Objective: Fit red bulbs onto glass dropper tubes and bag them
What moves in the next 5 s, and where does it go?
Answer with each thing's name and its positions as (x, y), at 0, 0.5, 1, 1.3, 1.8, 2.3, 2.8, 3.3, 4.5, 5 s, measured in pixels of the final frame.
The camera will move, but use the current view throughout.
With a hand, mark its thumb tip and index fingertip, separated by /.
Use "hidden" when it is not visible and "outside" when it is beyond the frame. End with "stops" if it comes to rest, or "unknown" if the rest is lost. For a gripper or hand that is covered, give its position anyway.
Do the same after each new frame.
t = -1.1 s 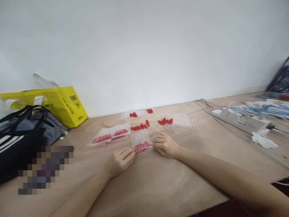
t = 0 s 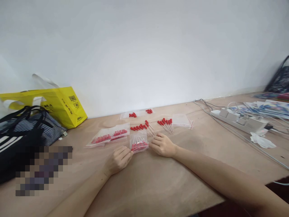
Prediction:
clear zip bag filled with red-bulb droppers: (139, 143) (139, 144) (139, 143) (140, 143) (139, 142) (140, 142) (138, 142) (137, 143) (142, 145) (177, 120)
left hand: (132, 152)/(132, 157) (136, 153)/(139, 152) (140, 151)/(142, 151) (140, 151)/(142, 150) (132, 153)/(136, 152) (130, 152)/(135, 152) (131, 153)/(137, 151) (133, 152)/(136, 152) (126, 150)/(130, 146) (131, 150)/(133, 151)
right hand: (151, 145)/(151, 147) (150, 147)/(151, 148) (147, 148)/(147, 148) (146, 148)/(146, 148) (146, 147)/(145, 147) (145, 147)/(145, 148) (140, 148)/(139, 149) (140, 148)/(140, 150) (155, 143)/(153, 144) (183, 122)/(183, 123)

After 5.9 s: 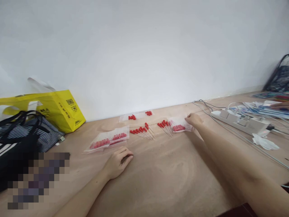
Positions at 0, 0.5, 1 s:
empty clear zip bag: hidden (149, 134) (147, 162)
empty clear zip bag: (184, 122) (147, 129) hidden
left hand: (131, 156)/(134, 157) (126, 148)/(127, 140) (140, 166)/(145, 152)
right hand: (186, 118)/(187, 118) (157, 127)/(160, 129) unknown

